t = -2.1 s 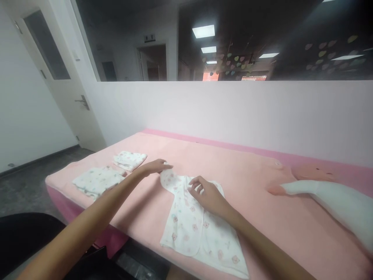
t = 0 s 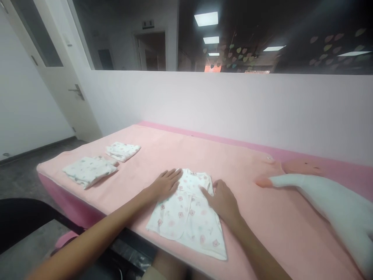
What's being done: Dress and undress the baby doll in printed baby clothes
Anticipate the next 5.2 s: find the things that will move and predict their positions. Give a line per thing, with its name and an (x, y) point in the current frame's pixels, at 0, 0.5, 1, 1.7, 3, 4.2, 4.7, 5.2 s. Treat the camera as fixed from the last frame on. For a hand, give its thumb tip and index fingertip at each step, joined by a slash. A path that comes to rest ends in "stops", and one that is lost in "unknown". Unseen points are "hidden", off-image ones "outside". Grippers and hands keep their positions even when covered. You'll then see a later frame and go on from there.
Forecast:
white baby shirt with pink print: (188, 210) (188, 212) (186, 209) (171, 201) (168, 207) (170, 222) (150, 223) (137, 188)
left hand: (179, 183)/(184, 172) (179, 183)/(184, 172) (188, 175)/(190, 187) (181, 178)/(178, 175) (170, 200)/(178, 203) (170, 214)/(173, 201) (139, 216)/(153, 209) (133, 190)/(143, 187)
right hand: (204, 187)/(214, 189) (203, 187)/(213, 196) (194, 180)/(196, 181) (166, 241)/(165, 235) (175, 175)/(178, 171) (172, 231)/(191, 197) (156, 228)/(157, 217) (143, 191)/(148, 184)

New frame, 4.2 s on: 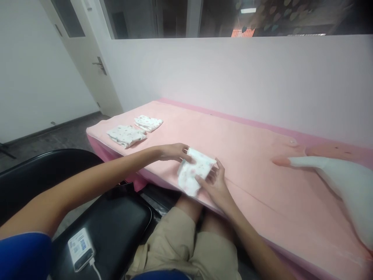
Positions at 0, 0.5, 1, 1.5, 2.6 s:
white baby shirt with pink print: (195, 171) (183, 168) (168, 146) (155, 114) (147, 120)
left hand: (197, 164)/(197, 159) (176, 160)/(182, 161) (166, 146)/(171, 147) (153, 112)/(151, 113) (139, 139)/(133, 134)
right hand: (197, 177)/(211, 159) (187, 171)/(184, 168) (173, 149)/(175, 146) (161, 115)/(162, 118) unknown

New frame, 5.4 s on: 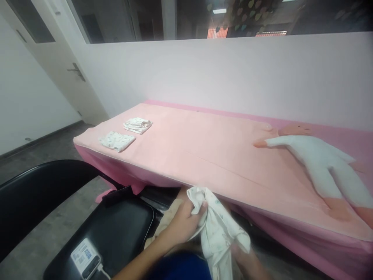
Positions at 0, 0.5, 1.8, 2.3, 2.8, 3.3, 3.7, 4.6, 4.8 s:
white baby shirt with green print: (219, 229) (227, 231) (224, 228) (228, 195) (227, 213) (231, 220) (215, 215) (219, 221) (220, 219)
left hand: (207, 202)/(207, 200) (197, 196)/(197, 197) (206, 195)/(208, 203) (181, 155)/(198, 156) (185, 180)/(175, 154) (219, 200)/(217, 203) (215, 187)/(210, 192) (199, 186)/(184, 179) (202, 189)/(186, 181)

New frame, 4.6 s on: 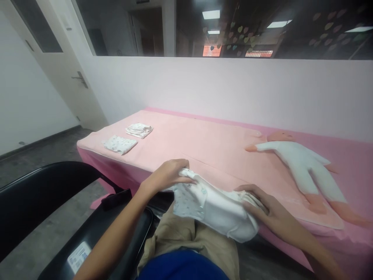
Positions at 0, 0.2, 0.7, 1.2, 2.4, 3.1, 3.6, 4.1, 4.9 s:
white baby shirt with green print: (214, 207) (215, 205) (223, 201) (225, 200) (224, 213) (222, 209) (217, 171) (211, 147) (210, 140)
left hand: (197, 180)/(185, 175) (200, 182)/(186, 177) (205, 180)/(191, 173) (204, 177)/(199, 179) (191, 182)/(187, 185) (178, 188)/(174, 190) (183, 146)/(179, 148) (191, 127)/(186, 128) (206, 133)/(203, 135)
right hand: (242, 201)/(238, 192) (240, 200)/(234, 192) (245, 196)/(242, 199) (251, 193)/(250, 194) (251, 209)/(258, 217) (270, 206)/(267, 206) (258, 167)/(259, 173) (236, 131)/(243, 140) (220, 155)/(222, 151)

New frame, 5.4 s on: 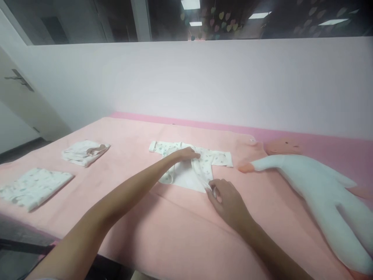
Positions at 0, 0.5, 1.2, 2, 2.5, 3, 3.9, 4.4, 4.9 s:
white baby shirt with green print: (189, 170) (195, 171) (194, 169) (192, 170) (191, 168) (192, 168) (189, 167) (187, 164) (183, 166)
right hand: (210, 190)/(211, 193) (227, 184)/(233, 189) (227, 175)/(230, 185) (213, 190)/(206, 176) (214, 188)/(206, 178) (215, 189)/(206, 178) (192, 185)/(192, 184) (168, 173)/(171, 180) (141, 167)/(138, 160)

